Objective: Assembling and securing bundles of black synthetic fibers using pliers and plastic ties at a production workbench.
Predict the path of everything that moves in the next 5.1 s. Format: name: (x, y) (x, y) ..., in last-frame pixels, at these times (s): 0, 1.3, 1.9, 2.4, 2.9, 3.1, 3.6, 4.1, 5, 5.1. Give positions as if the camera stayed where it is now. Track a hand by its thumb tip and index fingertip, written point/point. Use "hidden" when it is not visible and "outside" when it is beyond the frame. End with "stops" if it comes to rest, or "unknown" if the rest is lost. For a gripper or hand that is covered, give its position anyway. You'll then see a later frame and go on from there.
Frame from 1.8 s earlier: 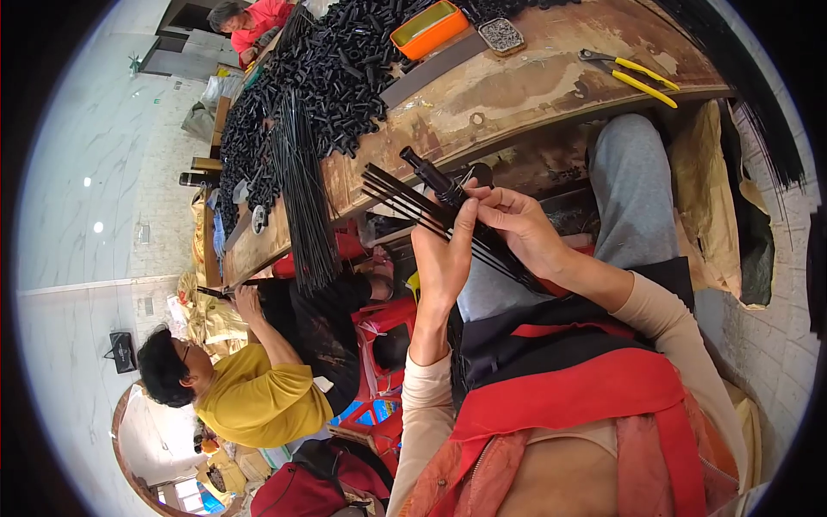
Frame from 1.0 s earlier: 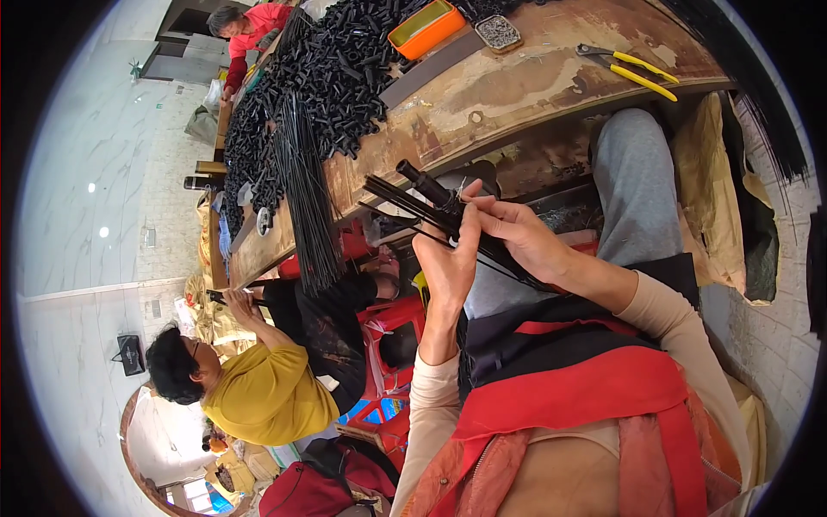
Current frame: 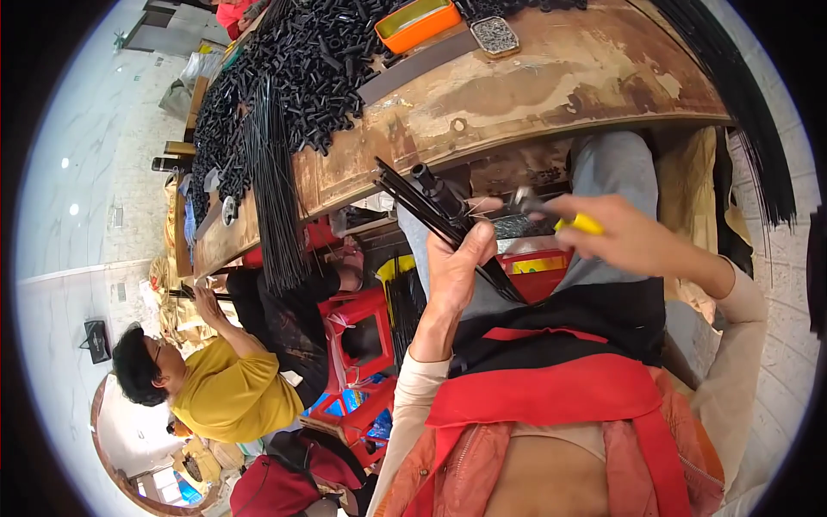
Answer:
bundle of black umbrella ribs with plastic runner: (452, 230) (459, 251) (455, 235) (457, 241) (456, 244) (456, 244) (455, 230) (454, 235) (456, 239) (453, 242)
yellow-handled pliers: (556, 216) (562, 291) (551, 249) (560, 264) (557, 269) (549, 276) (542, 249) (547, 226) (529, 247) (540, 264)
left hand: (486, 221)/(493, 204) (506, 261)/(518, 231) (493, 245)/(508, 196) (495, 253)/(511, 234) (492, 261)/(497, 244) (490, 259)/(492, 247) (489, 231)/(495, 220) (486, 237)/(493, 244) (491, 234)/(493, 205) (481, 244)/(492, 197)
right hand: (566, 234)/(554, 228) (574, 316)/(572, 275) (584, 257)/(581, 220) (568, 274)/(569, 253) (552, 281)/(575, 295) (544, 281)/(560, 291) (551, 269)/(537, 242) (569, 219)/(531, 178) (574, 239)/(549, 196) (568, 295)/(552, 250)

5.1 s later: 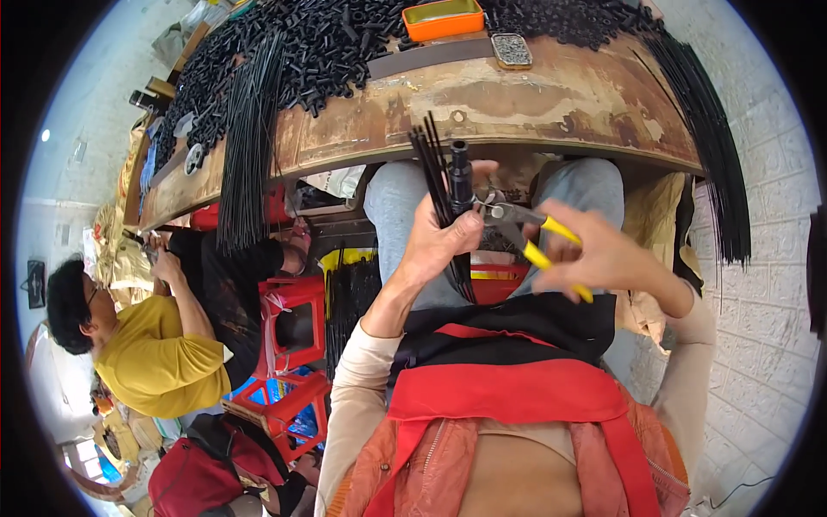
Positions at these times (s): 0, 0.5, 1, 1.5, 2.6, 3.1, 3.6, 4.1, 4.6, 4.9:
bundle of black umbrella ribs with plastic runner: (447, 212) (462, 215) (453, 216) (443, 225) (434, 190) (438, 173) (434, 211) (435, 220) (444, 232) (444, 232)
yellow-handled pliers: (536, 239) (552, 255) (547, 254) (535, 252) (536, 163) (519, 56) (541, 36) (540, 190) (548, 229) (541, 232)
left hand: (479, 214)/(490, 179) (498, 223)/(505, 194) (494, 227)/(508, 210) (480, 234)/(484, 217) (474, 204)/(477, 171) (468, 167)/(475, 158) (464, 201)/(470, 188) (431, 223)/(471, 179) (447, 243)/(487, 208) (450, 243)/(488, 203)
right hand: (547, 283)/(533, 241) (552, 289)/(546, 264) (551, 293)/(537, 267) (534, 261)/(528, 281) (533, 192)/(536, 180) (539, 63)/(531, 54) (520, 41)/(516, 48) (496, 214)/(499, 201) (501, 238)/(499, 215) (502, 232)/(500, 221)

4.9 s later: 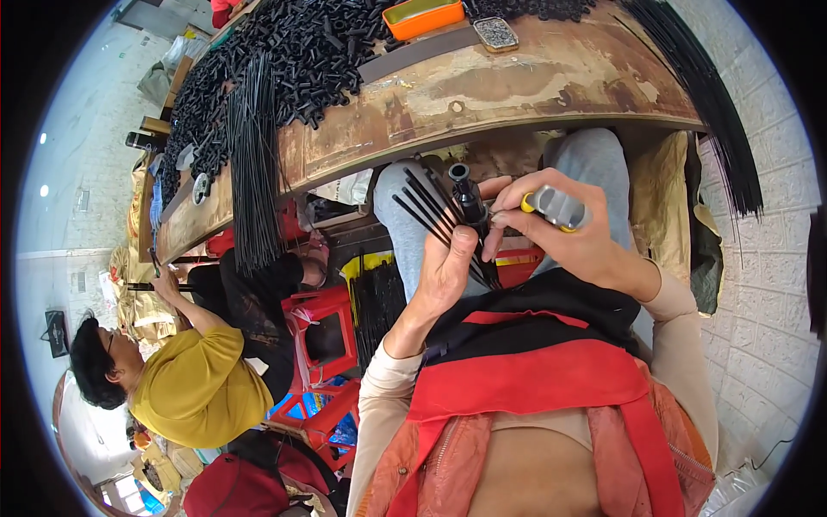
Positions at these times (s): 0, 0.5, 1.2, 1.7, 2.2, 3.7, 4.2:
bundle of black umbrella ribs with plastic runner: (455, 225) (446, 216) (449, 221) (445, 195) (371, 200) (532, 232) (526, 215)
yellow-handled pliers: (549, 209) (540, 209) (549, 239) (528, 183) (570, 86) stops
left hand: (462, 234)/(494, 190) (439, 213)/(490, 174) (452, 233)/(496, 209) (432, 181)/(485, 160) (196, 229)/(221, 170) (525, 212)/(518, 199) (513, 215)/(513, 197)
right hand: (512, 216)/(509, 205) (537, 228)/(537, 227) (549, 249)/(559, 255) (532, 199)/(531, 173) (553, 274)/(529, 254) (542, 227)/(565, 203) (539, 202)/(558, 173)

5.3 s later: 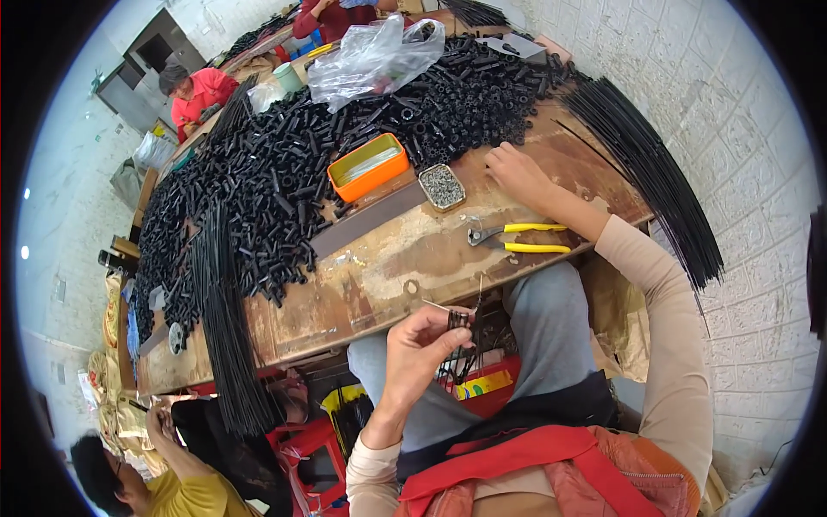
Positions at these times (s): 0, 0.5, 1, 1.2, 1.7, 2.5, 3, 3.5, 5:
bundle of black umbrella ribs with plastic runner: (457, 352) (485, 392) (495, 411) (497, 415) (512, 413) (560, 382) (509, 386) (482, 387) (447, 396)
small black plastic hub cap: hidden (490, 314) (510, 372) (515, 375) (525, 361) (583, 329) (485, 350) (447, 340) (410, 346)
left hand: (461, 332)/(455, 326) (494, 368)/(493, 335) (503, 388)/(505, 363) (506, 391)/(509, 371) (520, 382)/(516, 366) (564, 351)/(557, 330) (514, 370)/(473, 336) (476, 366)/(443, 327) (429, 362)/(404, 313)
right hand: (491, 170)/(493, 164) (505, 315)/(497, 302) (527, 369)/(518, 358) (530, 375)/(522, 364) (533, 379)/(535, 360) (590, 351)/(597, 327) (503, 376)/(495, 365) (473, 387)/(473, 376) (433, 386)/(436, 376)

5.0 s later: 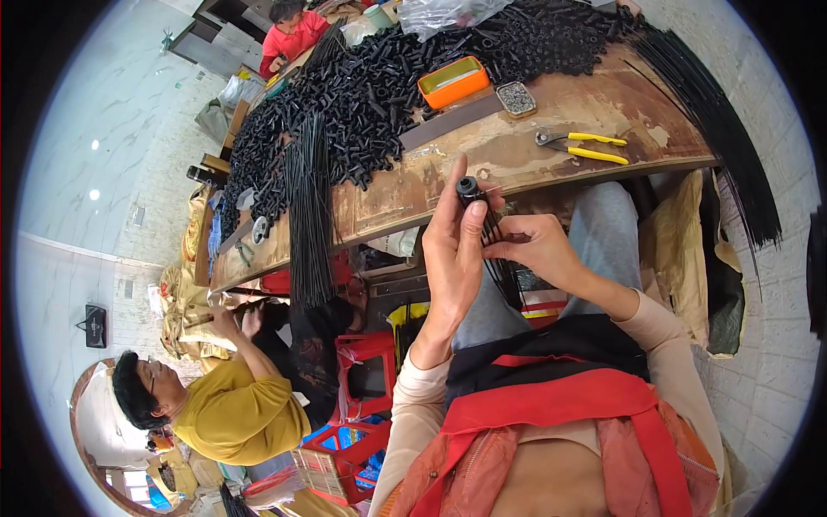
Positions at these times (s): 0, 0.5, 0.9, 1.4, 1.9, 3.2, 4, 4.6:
bundle of black umbrella ribs with plastic runner: (498, 256) (498, 260) (492, 266) (476, 261) (459, 250) hidden hidden hidden
yellow-handled pliers: (581, 145) (581, 145) (581, 145) (581, 145) (581, 145) (534, 273) (536, 273) (528, 271)
small black plastic hub cap: (468, 189) (455, 185) (450, 187) (427, 204) (405, 211) (472, 280) (431, 276) (458, 275)
left hand: (481, 200)/(467, 165) (467, 202)/(434, 163) (468, 199)/(437, 165) (443, 216)/(439, 184) (422, 213)/(407, 182) (458, 296)/(489, 278) (410, 292)/(459, 271) (442, 286)/(492, 237)
right hand: (488, 253)/(493, 248) (482, 247)/(489, 242) (482, 252)/(487, 242) (481, 263)/(481, 263) (569, 174)/(566, 155) (529, 283)/(500, 237) (525, 305)/(527, 303) (539, 255)/(506, 225)

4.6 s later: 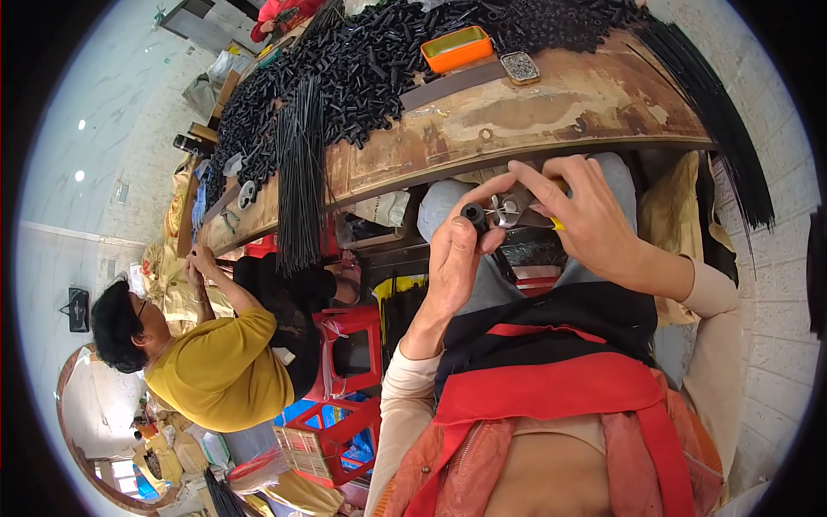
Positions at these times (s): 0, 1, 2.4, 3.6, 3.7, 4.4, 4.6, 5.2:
yellow-handled pliers: (543, 216) (589, 265) (563, 233) (518, 66) (518, 61) (570, 125) (588, 152) (574, 167)
small black plastic hub cap: (473, 215) (503, 242) (495, 222) (457, 159) (461, 162) (496, 184) (516, 192) (519, 195)
left hand: (459, 220)/(505, 181) (534, 263)/(540, 228) (519, 236)/(522, 213) (469, 154)/(476, 149) (475, 158)/(480, 152) (499, 185)/(520, 169) (510, 193)/(536, 167) (512, 195)/(537, 165)
right hand: (550, 205)/(521, 168) (601, 318)/(575, 285) (570, 250)/(562, 227) (532, 72)/(527, 67) (530, 69)/(527, 65) (546, 154)/(538, 159) (554, 181)/(548, 180) (544, 196)/(541, 195)

